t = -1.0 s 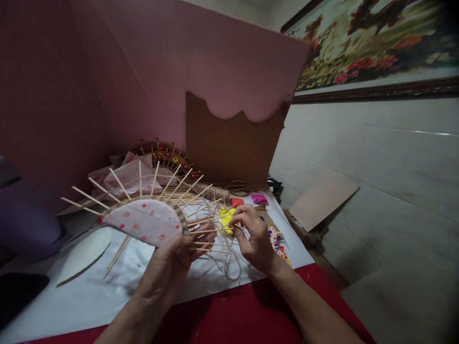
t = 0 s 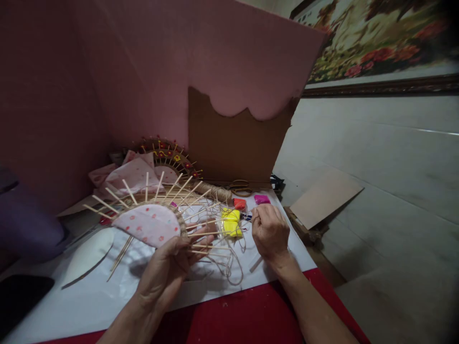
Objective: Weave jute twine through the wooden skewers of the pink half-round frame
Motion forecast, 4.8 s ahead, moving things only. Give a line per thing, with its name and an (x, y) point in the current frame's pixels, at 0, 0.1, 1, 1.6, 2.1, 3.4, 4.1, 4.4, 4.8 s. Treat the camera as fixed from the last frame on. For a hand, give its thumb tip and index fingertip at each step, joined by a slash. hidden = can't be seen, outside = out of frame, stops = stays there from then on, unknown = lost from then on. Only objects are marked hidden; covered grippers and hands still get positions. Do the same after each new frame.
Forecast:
pink half-round frame with wooden skewers: (151, 224) (142, 223) (139, 223) (160, 194) (177, 192) (176, 198) (176, 198) (171, 195) (180, 198)
left hand: (193, 242)/(200, 230) (190, 238)/(195, 229) (187, 234)/(192, 225) (201, 212)/(205, 205) (210, 208)/(213, 203) (210, 212)/(215, 207) (210, 210)/(215, 205) (208, 207)/(213, 201) (222, 213)/(228, 208)
right hand: (256, 212)/(252, 215) (255, 215)/(250, 216) (231, 228)/(223, 227) (238, 217)/(236, 225) (236, 222)/(240, 227) (230, 231)/(226, 236) (230, 231)/(227, 235) (226, 222)/(225, 230) (229, 220)/(228, 227)

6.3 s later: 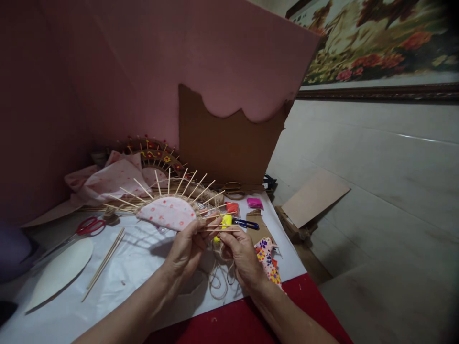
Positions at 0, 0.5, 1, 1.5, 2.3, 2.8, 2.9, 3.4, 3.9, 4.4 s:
pink half-round frame with wooden skewers: (168, 212) (168, 212) (169, 212) (171, 213) (170, 215) (171, 215) (172, 214) (175, 213) (179, 214) (175, 211)

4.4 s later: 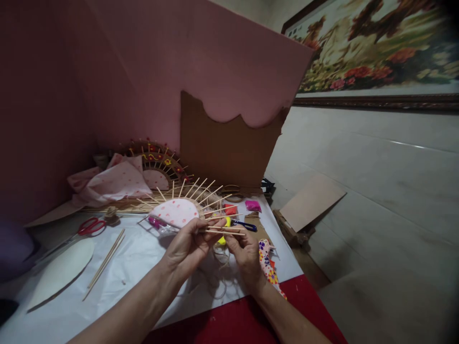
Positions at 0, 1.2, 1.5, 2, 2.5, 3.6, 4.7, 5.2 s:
pink half-round frame with wooden skewers: (176, 211) (145, 218) (138, 213) (137, 209) (157, 214) (166, 219) stops
jute twine strand: (219, 271) (213, 269) (211, 268) (213, 265) (216, 262) (217, 260) stops
left hand: (208, 225)/(210, 217) (184, 235)/(191, 223) (178, 234)/(184, 222) (169, 234)/(177, 225) (181, 244)/(191, 237) (188, 252)/(198, 244) stops
right hand: (226, 235)/(222, 232) (218, 243)/(215, 251) (218, 248)/(213, 252) (224, 242)/(225, 246) (227, 226)/(221, 219) (221, 238)/(216, 232) (222, 234)/(225, 242) (221, 235)/(223, 244)

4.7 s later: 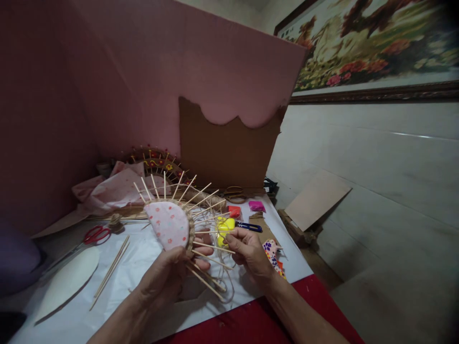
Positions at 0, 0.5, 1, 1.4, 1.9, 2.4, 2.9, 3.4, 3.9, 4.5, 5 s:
pink half-round frame with wooden skewers: (170, 223) (169, 223) (169, 223) (164, 222) (162, 221) (161, 222) (158, 222) (164, 225) (164, 225) (162, 226) (150, 222)
jute twine strand: (224, 260) (225, 262) (224, 261) (223, 262) (223, 262) (222, 265) (220, 271) (218, 275) stops
left hand: (192, 256)/(204, 247) (194, 253)/(205, 244) (194, 252)/(204, 244) (192, 251)/(204, 242) (190, 248)/(197, 240) (190, 248)/(200, 237) (193, 247)/(203, 233) (198, 249)/(208, 236) (199, 251)/(210, 237) (197, 247)/(208, 235) (187, 239)/(195, 231)
right hand: (226, 236)/(230, 244) (225, 236)/(228, 246) (225, 239)/(224, 247) (227, 242)/(223, 246) (229, 237)/(230, 245) (224, 244)/(225, 252) (221, 251)/(219, 257) (218, 260)/(208, 258) (217, 261)/(207, 258) (218, 262)/(210, 259) (221, 262)/(212, 257)

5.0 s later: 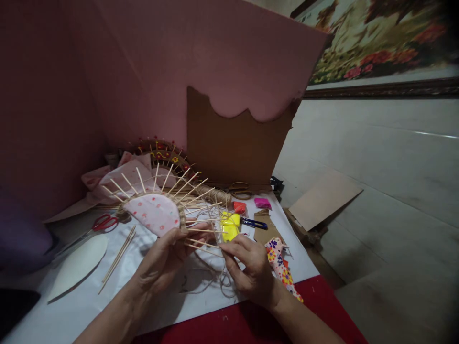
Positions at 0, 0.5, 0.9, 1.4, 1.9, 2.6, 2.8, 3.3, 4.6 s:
pink half-round frame with wooden skewers: (156, 213) (164, 216) (169, 216) (168, 214) (171, 213) (117, 210) (126, 214) (124, 216) (143, 215)
jute twine strand: (223, 269) (219, 269) (218, 267) (218, 264) (222, 267) (212, 264) (213, 262) stops
left hand: (193, 232)/(201, 224) (195, 240)/(200, 232) (199, 241)/(211, 239) (199, 241)/(210, 237) (198, 244)/(205, 245) (177, 220)/(187, 213) (185, 225)/(191, 213) (182, 224)/(186, 208) (188, 228)/(200, 226)
right hand: (226, 257)/(217, 251) (215, 255)/(213, 257) (214, 257)/(204, 259) (215, 256)/(210, 263) (216, 250)/(212, 256) (219, 252)/(214, 252) (220, 251)/(215, 250) (221, 250)/(218, 256) (220, 251)/(216, 256)

